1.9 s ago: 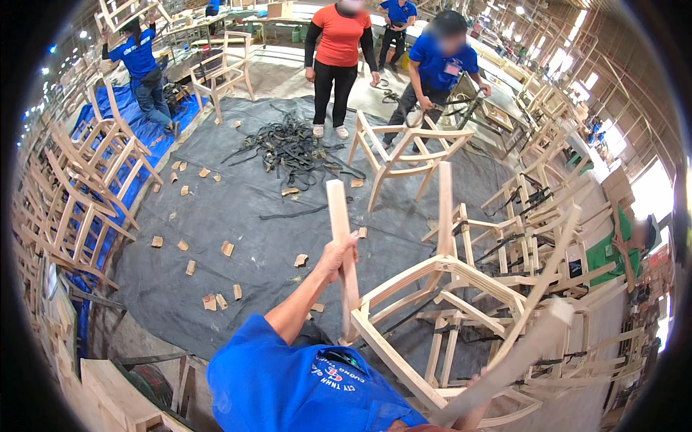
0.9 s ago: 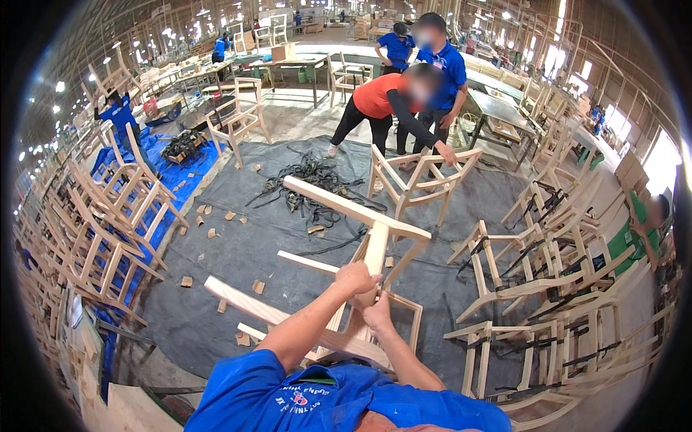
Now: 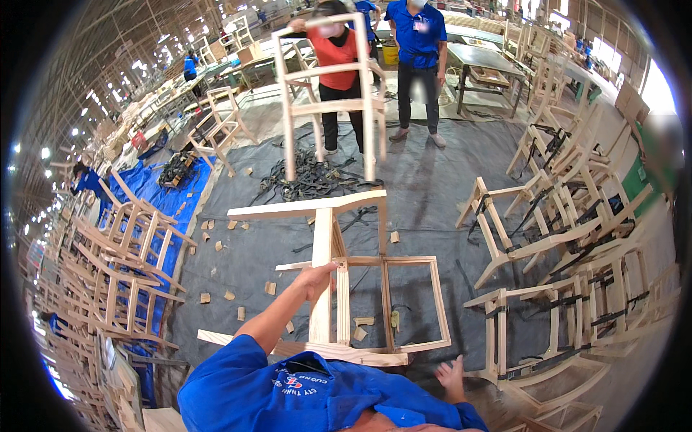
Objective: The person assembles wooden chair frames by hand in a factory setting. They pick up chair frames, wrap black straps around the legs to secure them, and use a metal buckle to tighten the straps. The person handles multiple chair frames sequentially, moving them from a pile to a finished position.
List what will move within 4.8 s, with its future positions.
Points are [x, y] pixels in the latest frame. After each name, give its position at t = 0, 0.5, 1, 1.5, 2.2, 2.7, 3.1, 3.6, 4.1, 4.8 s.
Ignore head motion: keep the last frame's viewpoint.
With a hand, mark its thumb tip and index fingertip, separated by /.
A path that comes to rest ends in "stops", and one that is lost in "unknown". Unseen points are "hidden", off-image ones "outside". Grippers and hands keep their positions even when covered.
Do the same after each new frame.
wooden chair frame: [351, 286] [330, 286] [303, 276] [328, 257] [323, 262] [334, 284] [322, 285] stops
black ratchet strap with metal buckle: [387, 302] [371, 308] [349, 298] [371, 264] [329, 255] [335, 279] [328, 278] [331, 281] [347, 289] [352, 287]
left hand: [339, 262]/[338, 273] [317, 258]/[312, 266] [258, 226]/[264, 242] [234, 231]/[236, 244] [251, 274]/[251, 278] [274, 303]/[273, 307] [325, 285]/[321, 276] [272, 253]/[272, 261] [335, 324]/[336, 324] [341, 319]/[341, 318]
right hand: [462, 352]/[452, 358] [423, 328]/[426, 332] [398, 331]/[384, 333] [470, 260]/[461, 265] [380, 249]/[381, 245] [363, 287]/[373, 278] [382, 312]/[390, 300] [366, 344]/[367, 342] [353, 304]/[344, 296] [345, 278]/[341, 282]

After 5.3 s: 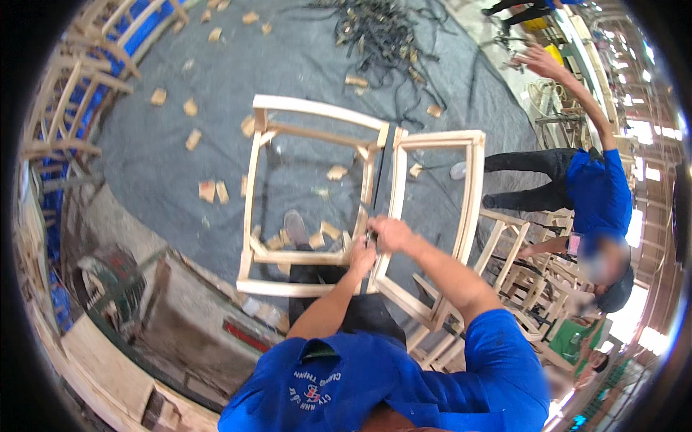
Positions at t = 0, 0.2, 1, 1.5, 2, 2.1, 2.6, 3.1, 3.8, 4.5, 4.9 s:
black ratchet strap with metal buckle: [373, 227] [379, 218] [381, 208] [379, 213] [379, 214] [380, 223] [377, 215] [381, 241] [372, 290] [109, 403] [425, 357]
left hand: [375, 239]/[372, 240] [384, 237]/[380, 227] [383, 236]/[377, 236] [385, 237]/[378, 234] [383, 244]/[382, 245] [381, 255]/[381, 257] [376, 243]/[371, 242] [387, 282]/[386, 282] [372, 315]/[376, 314] unknown
right hand: [377, 243]/[371, 228] [373, 243]/[371, 232] [376, 238]/[376, 226] [377, 240]/[379, 232] [385, 242]/[386, 234] [385, 253]/[386, 246] [377, 236]/[380, 223] [387, 271]/[388, 255] [416, 224]/[413, 220] [342, 342]/[337, 333] [519, 371]/[480, 383]

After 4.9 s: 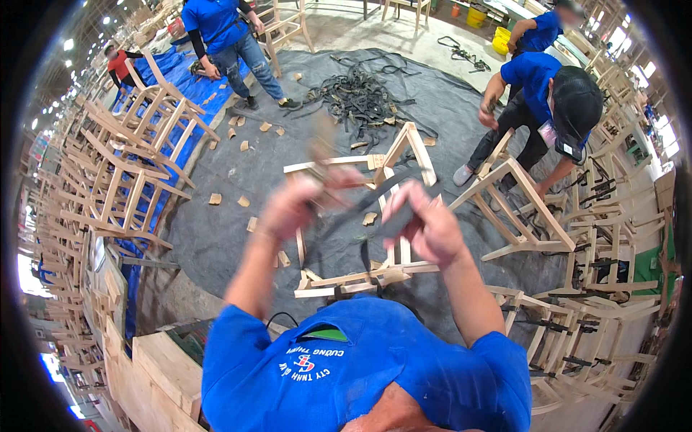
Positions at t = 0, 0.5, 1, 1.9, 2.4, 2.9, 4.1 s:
black ratchet strap with metal buckle: [341, 194] [359, 256] [354, 58] hidden hidden hidden hidden
black ratchet strap with metal buckle: hidden [516, 371] [516, 371] [516, 371] [516, 371] [508, 372] [501, 374]
left hand: [318, 183]/[348, 177] [354, 230]/[352, 236] [406, 8]/[399, 12] [482, 324]/[480, 321] [490, 359]/[486, 356] [503, 344]/[499, 341] [504, 373]/[497, 373]
right hand: [418, 187]/[395, 208] [418, 283]/[410, 280] [440, 337]/[443, 332] [483, 382]/[483, 380] [510, 377]/[514, 377] [502, 370]/[510, 364] [511, 374]/[513, 372]

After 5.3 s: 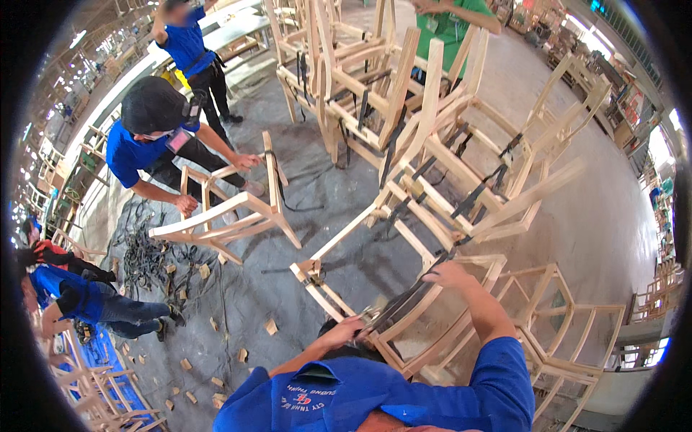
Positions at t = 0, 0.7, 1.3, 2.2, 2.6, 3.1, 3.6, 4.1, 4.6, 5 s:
black ratchet strap with metal buckle: [389, 306] [159, 157] [306, 284] [179, 290] [179, 290] hidden hidden hidden hidden hidden
left hand: [369, 324]/[372, 329] [93, 209]/[112, 186] [254, 312]/[256, 320] [192, 286]/[195, 286] [293, 314]/[294, 314] [302, 270]/[302, 267] [310, 266]/[313, 262] [309, 270]/[313, 268] [315, 280]/[314, 277] [313, 287]/[314, 281]
right hand: [426, 282]/[437, 276] [350, 335]/[353, 328] [311, 285]/[316, 266] [340, 345]/[346, 339] [333, 325]/[337, 324] [310, 279]/[318, 280] [316, 281]/[321, 279] [326, 276]/[326, 282] [320, 269]/[319, 283] [321, 290]/[324, 279]

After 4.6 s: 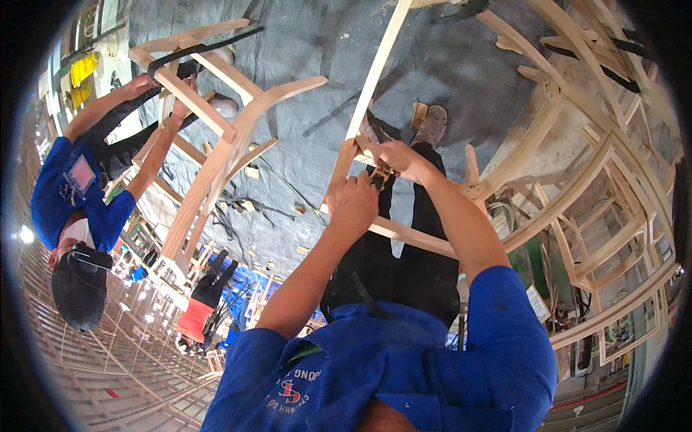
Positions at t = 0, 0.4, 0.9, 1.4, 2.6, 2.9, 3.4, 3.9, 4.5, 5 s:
black ratchet strap with metal buckle: [379, 176] [379, 174] [376, 176] [373, 185] [346, 238] [346, 224] [333, 248] [330, 288] [228, 367] [256, 348]
left hand: [369, 185]/[365, 175] [371, 188]/[368, 172] [371, 187]/[365, 165] [367, 201]/[366, 180] [356, 256]/[343, 255] [353, 241]/[342, 241] [317, 289]/[302, 289] [322, 336]/[309, 334] [234, 409]/[227, 402] [226, 366]/[226, 366]
right hand: [368, 147]/[377, 165] [385, 187]/[382, 167] [381, 178]/[380, 158] [379, 177]/[377, 161] [362, 221]/[357, 207] [358, 229]/[359, 216] [447, 190]/[442, 179] [575, 253]/[569, 256] [291, 324]/[266, 308] [332, 284]/[343, 271]

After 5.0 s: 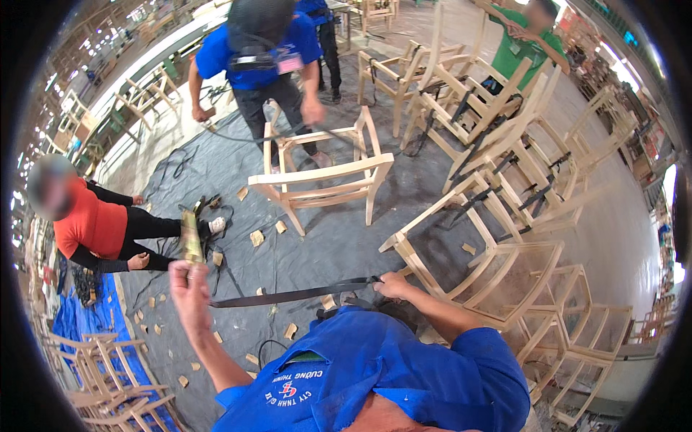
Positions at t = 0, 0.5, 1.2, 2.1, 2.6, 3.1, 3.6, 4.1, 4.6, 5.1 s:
wooden chair frame: [476, 259] [476, 259] [476, 259] [465, 261] [471, 260] [486, 268] [470, 263] [474, 262] [434, 231] [412, 261]
black ratchet strap with metal buckle: [243, 297] [322, 296] [264, 366] [299, 319] [305, 311] [323, 307] [182, 221] [196, 237] stops
left hand: [195, 265]/[190, 267] [315, 278]/[333, 284] [252, 359]/[248, 361] [299, 329]/[300, 326] [307, 318]/[311, 316] [314, 303]/[321, 296] [180, 230]/[179, 222] [332, 302]/[330, 300] [327, 321]/[324, 316] [275, 384]/[278, 382]
right hand: [367, 287]/[373, 287] [329, 276]/[320, 269] [407, 297]/[406, 298] [519, 284]/[526, 275] [517, 301]/[526, 299] [516, 315]/[524, 316] [512, 296]/[505, 301] [509, 288]/[506, 294] [475, 215]/[465, 218] [402, 195]/[392, 192]

